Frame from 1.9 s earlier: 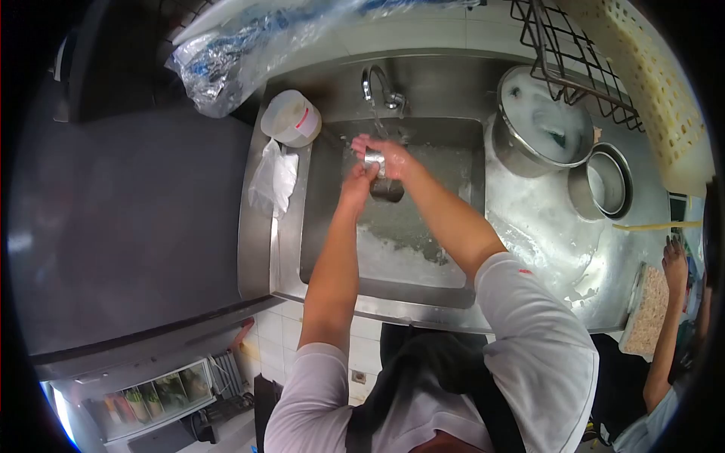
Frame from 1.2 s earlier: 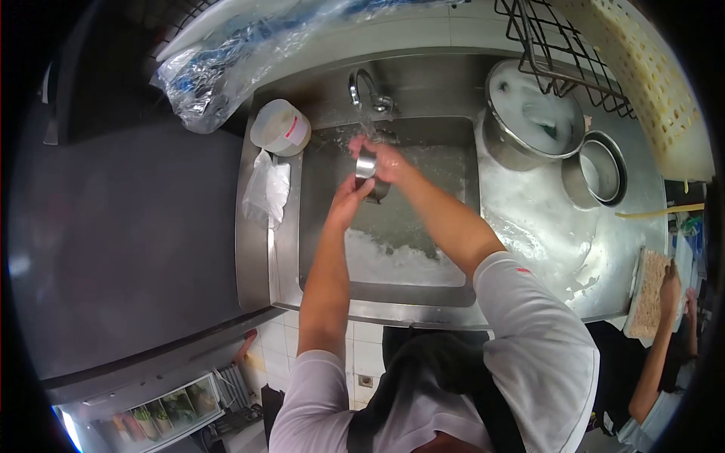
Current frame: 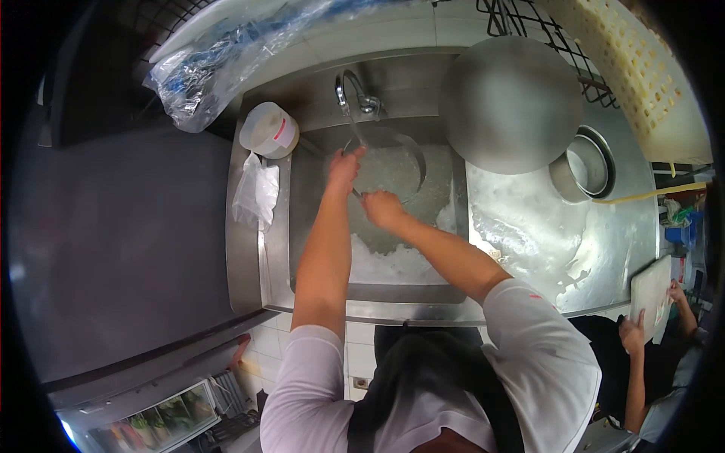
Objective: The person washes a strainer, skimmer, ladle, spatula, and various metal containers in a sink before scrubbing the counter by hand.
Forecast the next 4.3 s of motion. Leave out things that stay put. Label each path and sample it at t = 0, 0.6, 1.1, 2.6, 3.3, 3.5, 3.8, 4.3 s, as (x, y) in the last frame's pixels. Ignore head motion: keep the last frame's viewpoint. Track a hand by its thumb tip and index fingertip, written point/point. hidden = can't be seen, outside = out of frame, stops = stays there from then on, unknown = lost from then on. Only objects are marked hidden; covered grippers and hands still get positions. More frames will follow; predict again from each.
metal ring mold: (385, 164) (370, 168) (355, 155) (493, 406) outside outside outside hidden
left hand: (363, 147)/(356, 151) (385, 131)/(370, 130) (375, 136)/(360, 126) (437, 401)/(446, 404) (484, 406)/(495, 404) (474, 403)/(484, 397) (473, 399)/(481, 391) (475, 386)/(480, 376)
right hand: (367, 204)/(368, 201) (414, 223)/(409, 204) (440, 298)/(444, 287) (443, 397)/(454, 401) outside outside outside outside

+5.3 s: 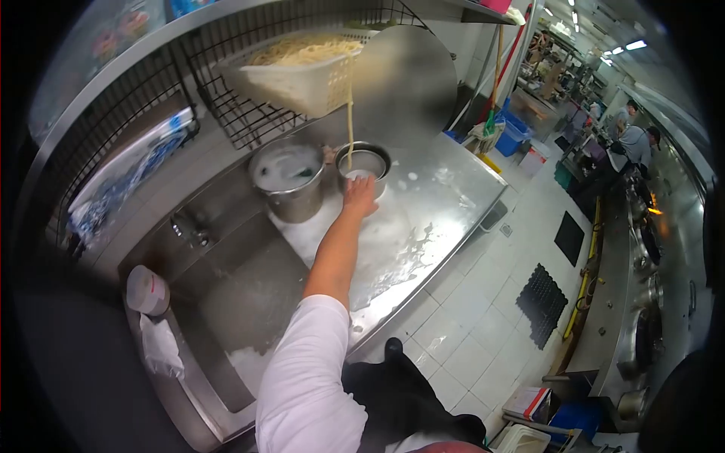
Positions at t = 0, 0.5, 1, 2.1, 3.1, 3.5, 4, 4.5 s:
wider steel container: (364, 170) (331, 244) (225, 273) (240, 275) (222, 264) (219, 274) (210, 280) (214, 287)
smaller steel container: (364, 169) (341, 244) hidden hidden (216, 267) (210, 276) (201, 283) (207, 291)
left hand: (377, 200)/(373, 174) (346, 277)/(344, 274) (204, 270)/(209, 271) (208, 268)/(220, 271) (231, 295)/(229, 290) (230, 299)/(229, 296) (229, 304)/(227, 304) (229, 311)/(225, 314)
right hand: (446, 420)/(447, 423) (478, 356)/(473, 356) (464, 383)/(465, 377) (452, 395)/(449, 396) (295, 179)/(289, 186) (311, 177)/(304, 181) (354, 249)/(350, 247) (455, 296)/(451, 292)

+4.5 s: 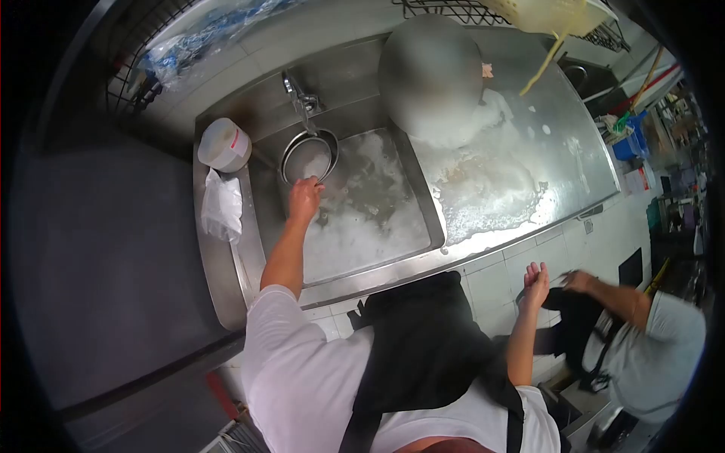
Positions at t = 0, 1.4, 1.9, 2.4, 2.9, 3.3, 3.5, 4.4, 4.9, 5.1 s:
wider steel container: (309, 157) (348, 162) (339, 153) (337, 188) (359, 198) (370, 201) (371, 204) (383, 202) (392, 199) (389, 200)
smaller steel container: (307, 161) hidden hidden (324, 164) (364, 172) (311, 130) (326, 134) (322, 140) (329, 156) (313, 143)
left hand: (320, 188)/(315, 190) (325, 139)/(326, 139) (332, 154)/(327, 150) (319, 199)/(320, 194) (341, 174)/(342, 172) (292, 122)/(299, 126) (296, 127)/(298, 128) (292, 138)/(296, 133) (327, 180)/(327, 177) (319, 168)/(319, 165)
right hand: (545, 269)/(541, 263) (478, 351)/(478, 349) (495, 249)/(493, 242) (360, 163)/(362, 166) (389, 202)/(387, 196) (394, 217)/(396, 203) (393, 223)/(397, 204) (401, 225)/(410, 202) stops

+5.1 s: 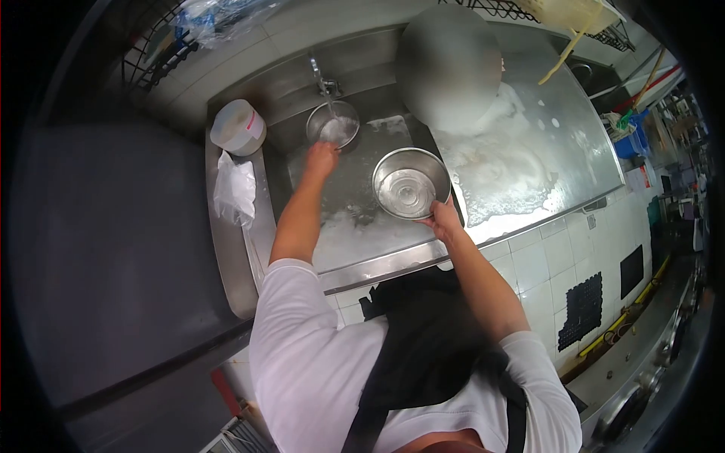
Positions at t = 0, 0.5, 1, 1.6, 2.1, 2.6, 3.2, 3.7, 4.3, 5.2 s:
wider steel container: (411, 183) (399, 185) (399, 188) (386, 186) (392, 169) (377, 162) (361, 165) (338, 127) (345, 135) (350, 146)
smaller steel container: (333, 126) (342, 120) (334, 119) (346, 119) (376, 152) (376, 160) (413, 95) (502, 154) (498, 160) (498, 163)
left hand: (338, 151)/(339, 148) (338, 135)/(338, 136) (313, 127)/(320, 120) (319, 135)/(319, 129) (376, 198)/(381, 190) (362, 198)/(359, 197) (340, 188)/(341, 185) (341, 157)/(339, 155) (322, 154)/(328, 147) (341, 136)/(339, 144)
right hand: (429, 206)/(437, 185) (420, 204)/(432, 180) (420, 207)/(432, 183) (406, 204)/(419, 179) (401, 175)/(414, 153) (404, 182)/(394, 177) (441, 112)/(440, 109) (523, 174)/(518, 173) (521, 182)/(513, 182) (521, 184)/(512, 187)

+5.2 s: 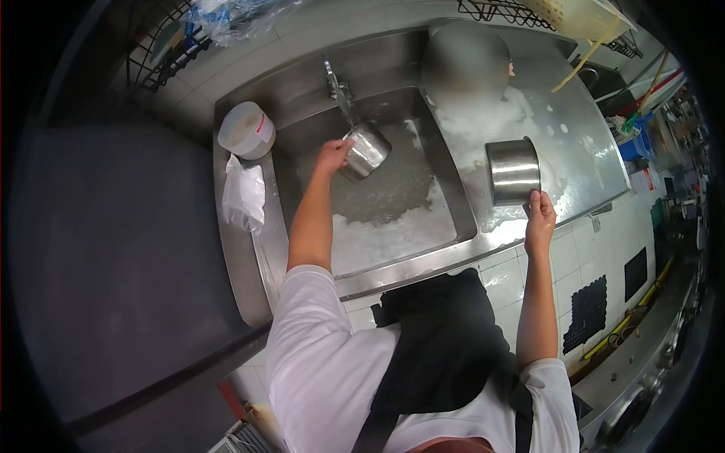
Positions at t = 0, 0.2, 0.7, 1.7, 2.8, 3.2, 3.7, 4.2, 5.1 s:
wider steel container: (362, 151) (359, 140) (370, 145) (353, 134) (350, 134) (348, 133) (340, 137) (338, 156) (349, 150)
smaller steel container: (513, 171) (510, 169) (512, 165) (357, 136) (338, 125) (331, 122) (340, 140) (339, 160) (346, 151)
left hand: (353, 141)/(351, 149) (364, 163)/(358, 162) (364, 178)/(364, 179) (348, 167)/(346, 164) (341, 129)/(338, 117) (336, 149)/(331, 145) (348, 164)/(342, 164) (336, 192)/(337, 191) (353, 179)/(353, 181)
right hand: (535, 192)/(526, 195) (534, 190)/(525, 193) (534, 186)/(524, 187) (381, 166)/(379, 158) (339, 116)/(344, 116) (324, 93)/(331, 100) (337, 110)/(349, 110) (342, 142)/(352, 139) (520, 161)/(509, 158)

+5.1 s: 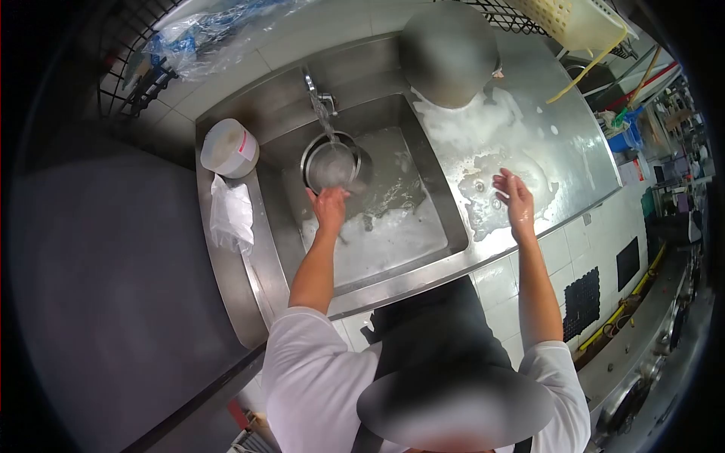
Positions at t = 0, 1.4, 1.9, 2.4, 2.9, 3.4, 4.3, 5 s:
wider steel container: (335, 165) (346, 175) (343, 152) (329, 162) (362, 180) (319, 166) (333, 176) (432, 214)
smaller steel container: (332, 166) (332, 172) (340, 167) (348, 161) (356, 156) (317, 169) hidden hidden
chrome faucet handle: (326, 102) (326, 102) (326, 102) (326, 102) (326, 102) (326, 102) (328, 100) (415, 142)
left hand: (341, 196)/(340, 198) (342, 192)/(335, 193) (313, 158)/(317, 153) (316, 187)/(319, 185) (356, 165)/(348, 163) (329, 201)/(326, 199) (313, 196)/(317, 195) (399, 225)/(402, 224)
right hand: (512, 176)/(501, 171) (487, 367)/(485, 369) (539, 323)/(534, 323) (515, 346)/(511, 348) (523, 331)/(521, 331) (503, 180)/(500, 170) (338, 88)/(321, 96) (493, 242)/(491, 223)

